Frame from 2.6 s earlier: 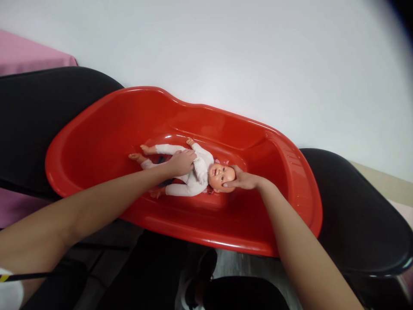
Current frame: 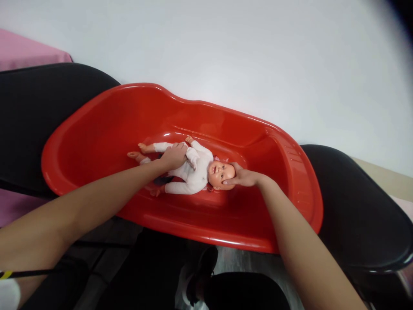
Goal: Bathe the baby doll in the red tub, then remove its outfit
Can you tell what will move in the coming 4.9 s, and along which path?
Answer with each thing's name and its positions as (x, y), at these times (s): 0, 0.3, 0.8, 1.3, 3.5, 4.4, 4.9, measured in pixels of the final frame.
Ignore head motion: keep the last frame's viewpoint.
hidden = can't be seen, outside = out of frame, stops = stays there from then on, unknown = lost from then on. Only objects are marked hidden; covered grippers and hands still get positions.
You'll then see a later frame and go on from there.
white washcloth: (191, 156) (191, 155) (192, 156) (192, 156) hidden (199, 171) (188, 158)

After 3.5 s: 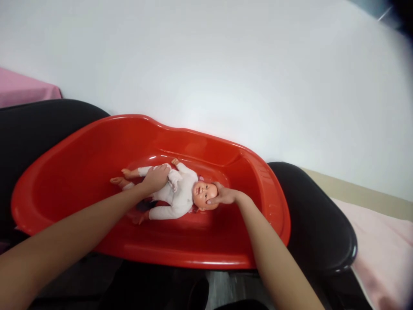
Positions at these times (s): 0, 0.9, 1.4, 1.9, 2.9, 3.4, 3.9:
white washcloth: hidden (185, 192) (174, 180) (182, 190) (168, 177) (184, 192) (192, 219)

